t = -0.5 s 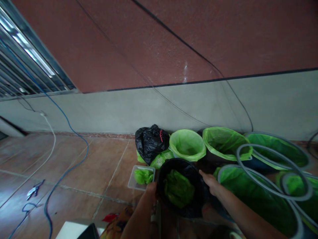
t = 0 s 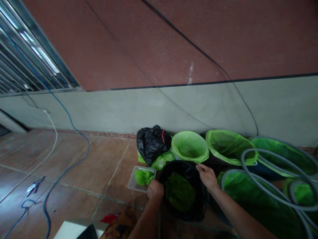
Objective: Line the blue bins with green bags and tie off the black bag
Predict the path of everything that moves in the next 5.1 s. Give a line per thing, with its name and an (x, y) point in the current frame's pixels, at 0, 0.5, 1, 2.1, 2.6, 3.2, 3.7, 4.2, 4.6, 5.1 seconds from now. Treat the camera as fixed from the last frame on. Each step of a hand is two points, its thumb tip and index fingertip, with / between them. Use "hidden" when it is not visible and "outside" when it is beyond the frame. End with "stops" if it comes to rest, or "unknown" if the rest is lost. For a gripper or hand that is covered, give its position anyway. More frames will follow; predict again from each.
left hand: (162, 183)/(160, 185) (162, 180)/(159, 178) (155, 178)/(157, 177) unknown
right hand: (197, 166)/(194, 165) (190, 168)/(190, 167) (191, 168)/(191, 165) (203, 190)/(200, 188) (202, 196)/(206, 199) (209, 188)/(203, 181) (213, 193)/(203, 186) (206, 177)/(199, 171) (204, 175)/(199, 168) unknown

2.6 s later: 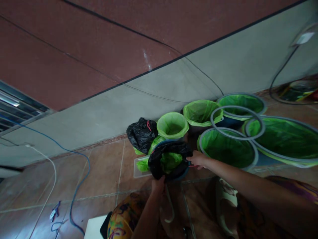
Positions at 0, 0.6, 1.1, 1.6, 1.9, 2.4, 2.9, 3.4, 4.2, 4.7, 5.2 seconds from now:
right hand: (186, 160)/(190, 161) (188, 153)/(184, 149) (191, 154)/(185, 153) (180, 145)/(176, 143) (179, 144)/(176, 141) unknown

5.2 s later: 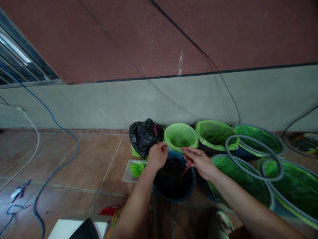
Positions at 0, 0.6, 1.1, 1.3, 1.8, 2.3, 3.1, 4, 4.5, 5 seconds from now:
black bag with red drawstring: (173, 178) (172, 176) (177, 179) (177, 178) (180, 181) (179, 180) (175, 178) stops
left hand: (167, 148)/(169, 148) (160, 143)/(162, 139) (181, 160)/(185, 165) (178, 155)/(182, 160) (188, 167)/(192, 175) (192, 163)/(193, 170) (176, 160)/(181, 162) (179, 153)/(183, 153) (179, 153)/(184, 154) (167, 153)/(169, 158)
right hand: (183, 150)/(181, 150) (172, 156)/(171, 163) (193, 138)/(193, 143) (192, 140)/(192, 142) (193, 139)/(188, 140) (184, 146)/(182, 148) (186, 159)/(187, 161) (179, 155)/(177, 157) (188, 150)/(187, 154) (189, 147)/(196, 157)

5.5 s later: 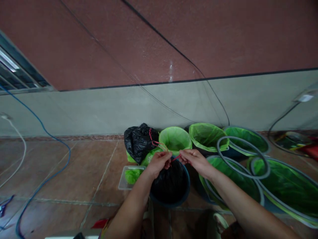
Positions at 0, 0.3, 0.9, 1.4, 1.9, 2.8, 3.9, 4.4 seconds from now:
left hand: (174, 154)/(172, 161) (182, 166)/(180, 167) (175, 160)/(175, 160) (173, 165)/(177, 164) (172, 160)/(179, 156) (173, 160)/(174, 161) (165, 173)/(166, 172) (169, 173)/(170, 174)
right hand: (179, 151)/(185, 162) (183, 148)/(179, 156) (176, 161)/(176, 164) (177, 166)/(179, 170) (174, 159)/(174, 165) (174, 161)/(175, 164) (179, 162)/(177, 167) (174, 164)/(172, 165)

